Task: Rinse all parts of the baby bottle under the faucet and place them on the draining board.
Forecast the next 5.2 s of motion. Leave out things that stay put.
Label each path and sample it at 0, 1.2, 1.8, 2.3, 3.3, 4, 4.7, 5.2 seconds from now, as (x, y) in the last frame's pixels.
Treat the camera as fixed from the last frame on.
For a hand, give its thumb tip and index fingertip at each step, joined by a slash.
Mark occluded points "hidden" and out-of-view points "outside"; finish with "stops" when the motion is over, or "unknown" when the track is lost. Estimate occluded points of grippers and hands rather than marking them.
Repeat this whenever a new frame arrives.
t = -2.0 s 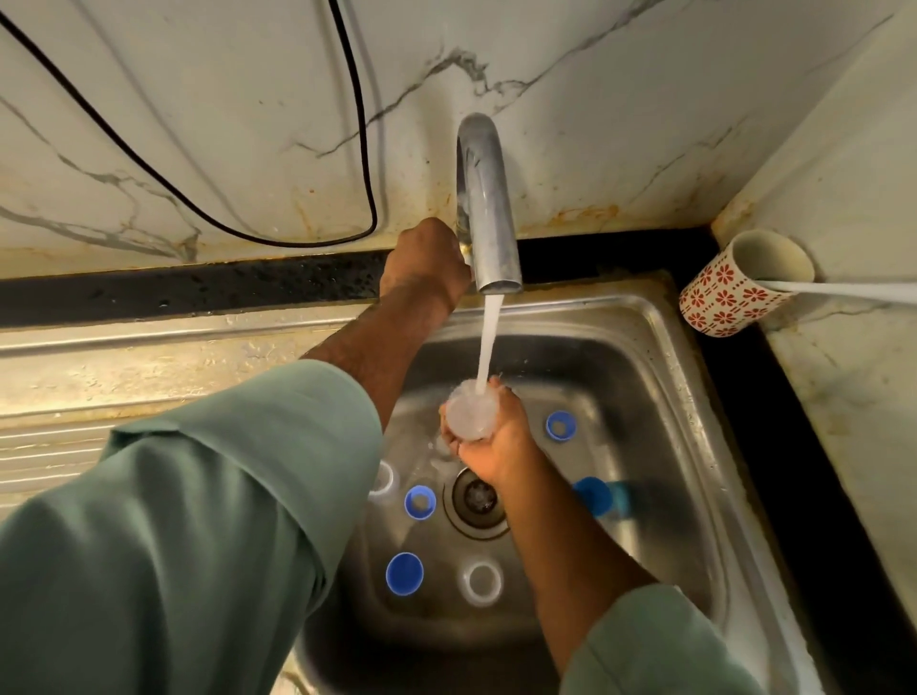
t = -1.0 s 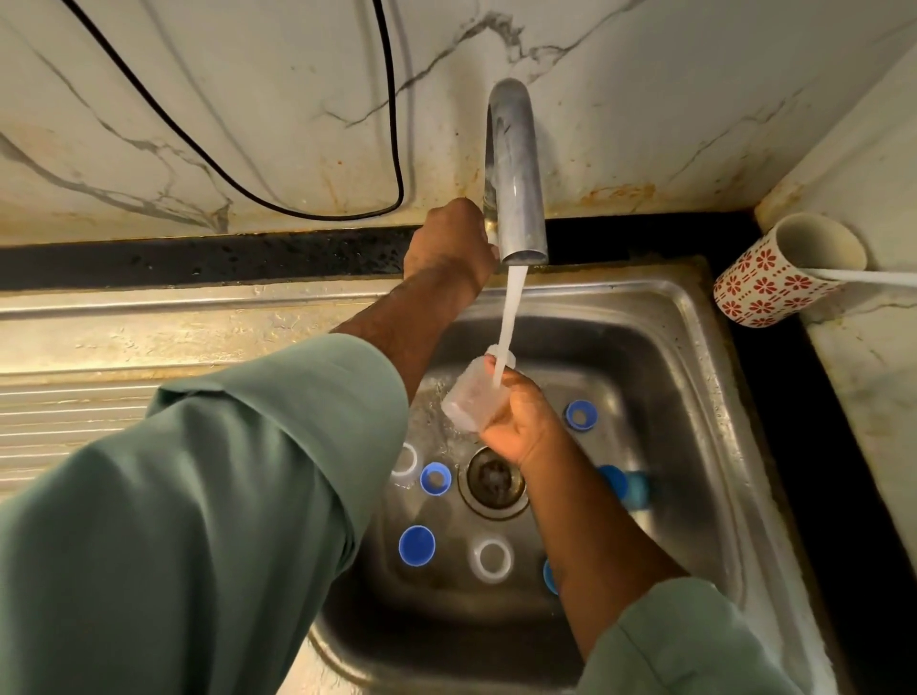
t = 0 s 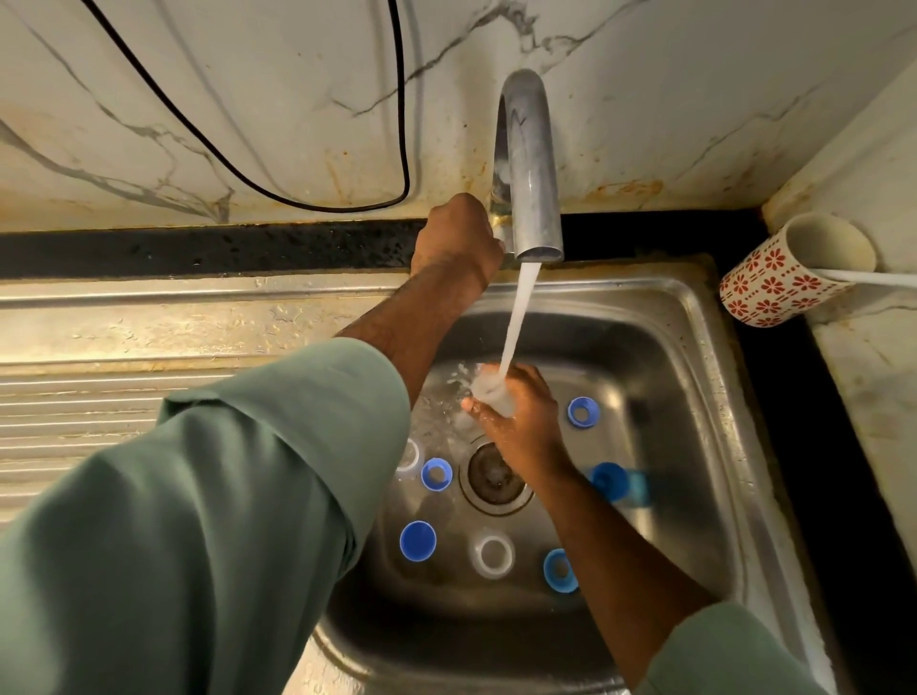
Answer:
clear plastic baby bottle: (491, 394) hidden (313, 426) (185, 382) (197, 366) stops
clear plastic baby bottle: (408, 459) (408, 459) (408, 459) (408, 459) (408, 459) (410, 451) (497, 352) (501, 359)
metal faucet handle: (500, 228) (503, 249) (503, 249) (503, 249) (503, 249) (503, 249) hidden hidden
left hand: (495, 232)/(479, 215) (391, 434)/(407, 380) (199, 478)/(193, 379) (190, 477)/(192, 378) (247, 462)/(264, 441) (362, 442)/(373, 404) (510, 249)/(509, 238) unknown
right hand: (463, 396)/(484, 368) (543, 452)/(553, 414) (267, 433)/(306, 388) (186, 392)/(159, 355) (334, 433)/(347, 327) (401, 469)/(405, 426) (481, 363)/(482, 313) (490, 368)/(493, 314)

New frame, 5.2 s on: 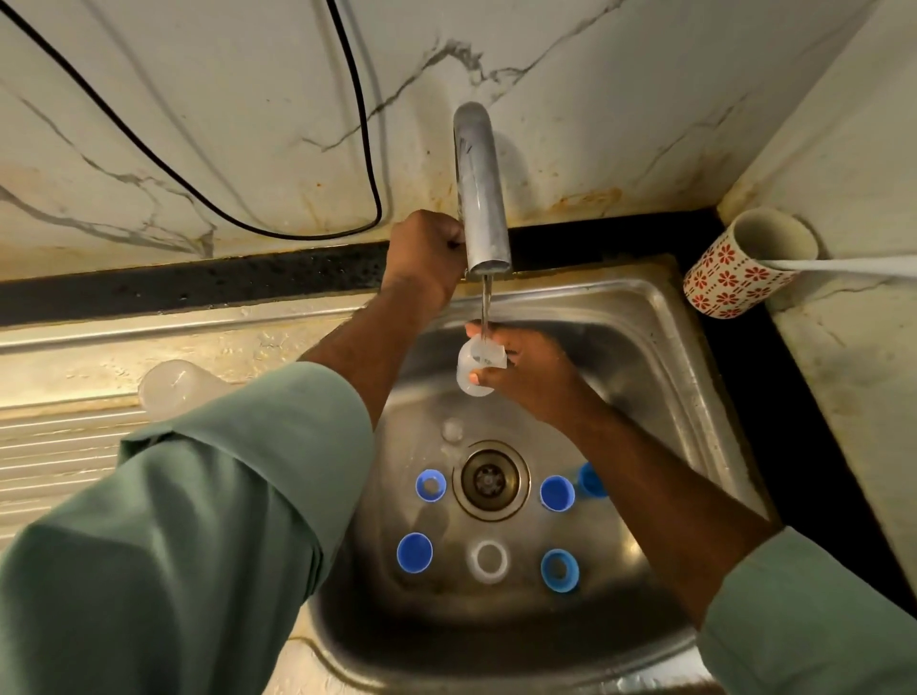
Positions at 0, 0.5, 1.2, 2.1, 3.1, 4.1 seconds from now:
clear plastic baby bottle: (480, 367) (474, 372) (482, 424) (471, 407) (493, 410) (483, 428)
right hand: (469, 376)/(469, 325) (469, 362)/(474, 324) (462, 366)/(459, 374) (459, 383)/(451, 395) (452, 412)/(472, 384) (460, 410)/(477, 376)

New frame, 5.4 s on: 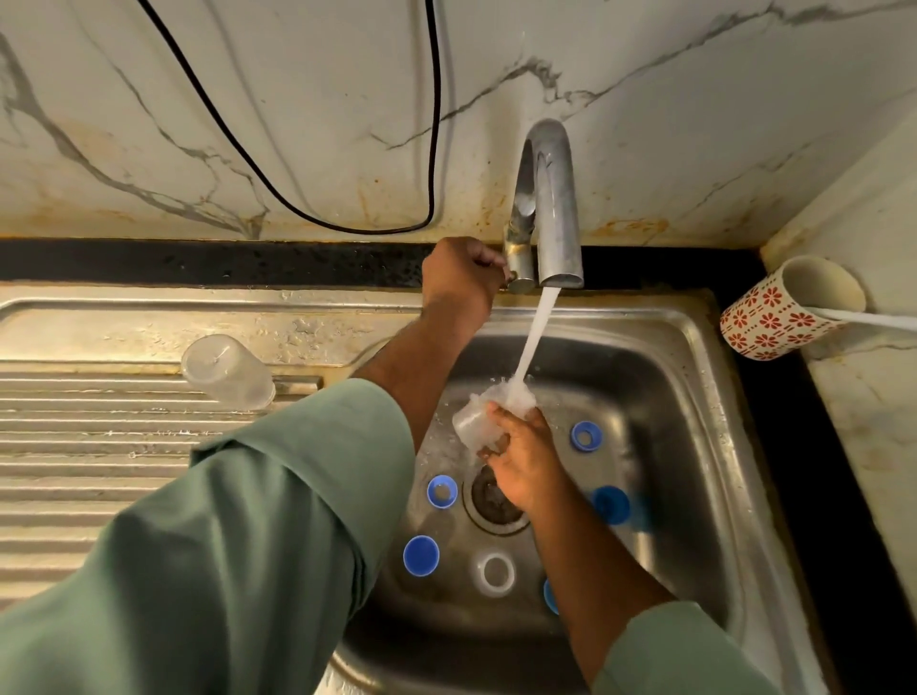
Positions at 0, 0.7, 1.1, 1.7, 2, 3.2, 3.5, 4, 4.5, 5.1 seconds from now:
clear plastic baby bottle: (491, 414) (522, 396) (517, 419) (96, 354) (33, 375) (130, 372) stops
clear baby bottle with blue print: (494, 573) (494, 573) (494, 573) (494, 573) (494, 573) (494, 573) (494, 573) (493, 583) (515, 431) (498, 399)
left hand: (500, 275)/(506, 269) (481, 354)/(502, 296) (387, 468)/(402, 429) (107, 493)/(94, 411) (98, 469)/(96, 405) (199, 507)/(212, 452) (406, 531)/(412, 484) (439, 545)/(454, 513) (540, 277)/(521, 247) (509, 270)/(514, 267)
right hand: (486, 405)/(496, 393) (508, 428)/(524, 386) (503, 432)/(528, 410) (108, 410)/(83, 297) (40, 375)/(6, 331) (63, 371)/(72, 306) (446, 507)/(431, 470) (500, 588)/(479, 554) (505, 434)/(501, 385) (485, 395)/(500, 368)

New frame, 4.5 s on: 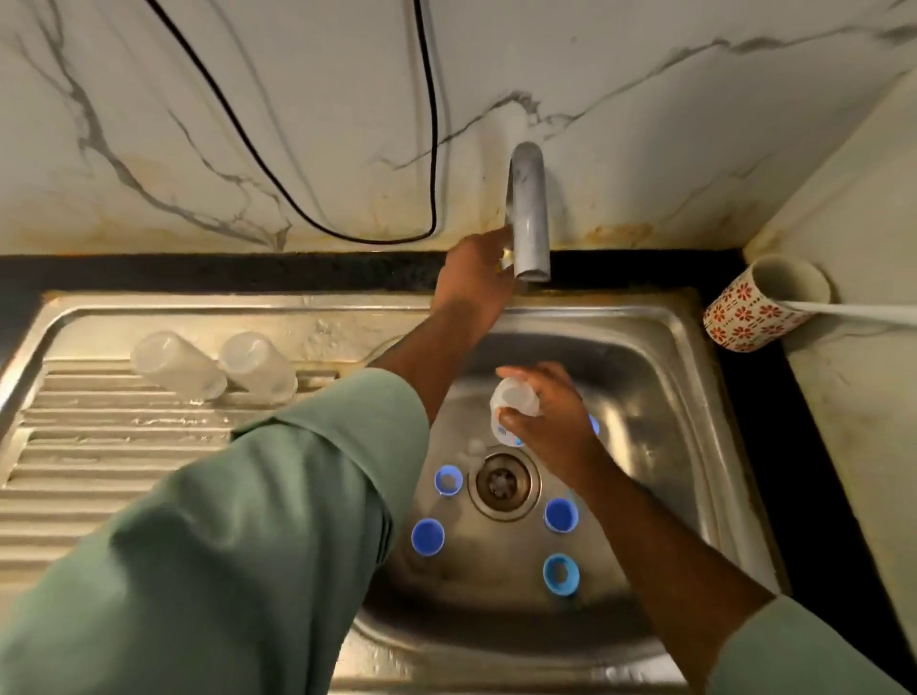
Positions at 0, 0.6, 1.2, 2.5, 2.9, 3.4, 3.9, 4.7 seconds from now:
clear baby bottle with blue print: (513, 410) (498, 383) (490, 429) (500, 407) (498, 413) (502, 421) stops
left hand: (531, 272)/(516, 247) (506, 268)/(511, 265) (505, 265)/(506, 254) (505, 262)/(505, 254) (506, 261)/(507, 256) (509, 264)/(513, 257) (502, 263)/(506, 256) (503, 270)/(508, 277)
right hand: (503, 413)/(499, 369) (486, 379)/(499, 354) (499, 388)/(493, 385) (506, 352)/(488, 378) (497, 371)/(482, 394) (470, 407)/(499, 399) (486, 437)/(484, 398) (486, 399)/(497, 387)

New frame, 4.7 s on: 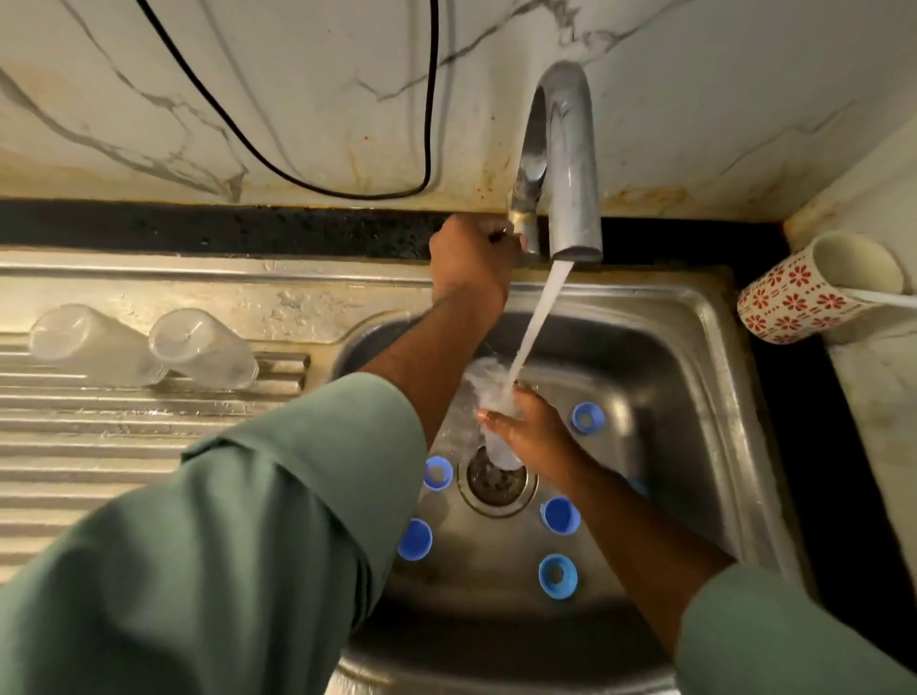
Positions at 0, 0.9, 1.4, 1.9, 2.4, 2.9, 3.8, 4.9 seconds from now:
clear baby bottle with blue print: (499, 424) (559, 453) (462, 416) outside outside (6, 345) stops
blue bottle collar ring: (437, 473) (437, 473) (437, 473) (437, 473) (437, 473) (437, 473) (437, 473) (510, 415)
left hand: (508, 245)/(515, 255) (422, 424)/(447, 384) (194, 529)/(225, 461) (53, 539)/(29, 430) (40, 536)/(49, 429) (23, 539)/(31, 437) (399, 551)/(412, 502) (514, 246)/(511, 248)
right hand: (480, 397)/(492, 382) (556, 440)/(552, 393) (449, 445)/(459, 403) outside outside outside (489, 508)/(474, 486) (486, 428)/(488, 395)

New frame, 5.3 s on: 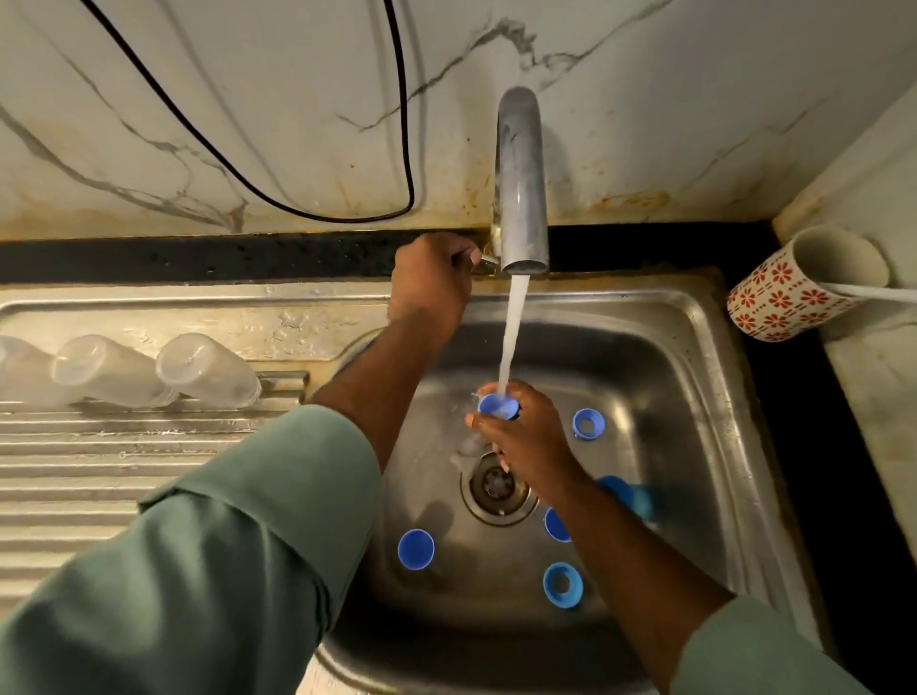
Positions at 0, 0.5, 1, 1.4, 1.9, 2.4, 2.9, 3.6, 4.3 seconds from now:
blue bottle collar ring: (497, 408) (485, 399) (500, 402) (477, 396) (490, 407) (506, 389) (486, 386) (484, 394) (492, 401)
left hand: (459, 252)/(467, 260) (458, 258)/(472, 263) (462, 257)/(471, 259) (462, 255)/(466, 256) (461, 262)/(467, 261) (464, 266)/(467, 256) (459, 261)/(470, 267) (458, 259)/(466, 258) (484, 275)/(480, 260)
right hand: (471, 415)/(482, 398) (488, 379)/(470, 392) (492, 362)/(480, 381) (452, 407)/(465, 386) (478, 382)/(468, 372) (502, 359)/(483, 380) (481, 388)/(484, 368) (488, 393)/(481, 380) (507, 397)/(498, 390)

